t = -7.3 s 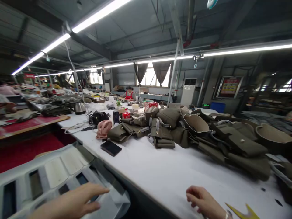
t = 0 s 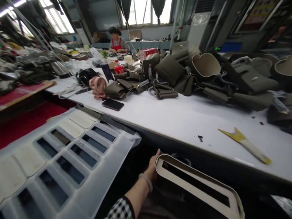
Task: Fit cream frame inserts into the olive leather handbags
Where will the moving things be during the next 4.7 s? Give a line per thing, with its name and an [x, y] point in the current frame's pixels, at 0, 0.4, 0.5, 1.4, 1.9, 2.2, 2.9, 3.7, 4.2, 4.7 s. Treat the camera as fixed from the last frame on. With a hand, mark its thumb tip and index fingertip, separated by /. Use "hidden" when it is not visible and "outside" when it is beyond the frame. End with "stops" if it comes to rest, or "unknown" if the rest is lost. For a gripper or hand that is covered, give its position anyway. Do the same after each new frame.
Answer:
olive leather handbag: hidden [184, 179] [187, 181] [187, 176] [187, 176] [188, 176] [189, 174] [187, 174] [191, 177] [190, 177]
cream frame insert: hidden [186, 180] [188, 181] [189, 180] [188, 180] [190, 179] [190, 179] [189, 179] [195, 181] [193, 182]

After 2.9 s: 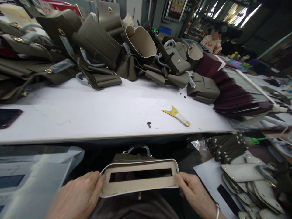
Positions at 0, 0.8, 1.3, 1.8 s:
left hand: [102, 176]/[98, 192] [98, 180]/[98, 193] [101, 173]/[92, 195] [97, 172]/[110, 161]
right hand: [175, 173]/[182, 189] [174, 168]/[181, 182] [171, 174]/[179, 179] [177, 177]/[175, 174]

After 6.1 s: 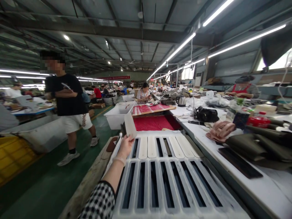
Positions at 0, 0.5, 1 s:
olive and cream leather flap: [129, 126] outside hidden

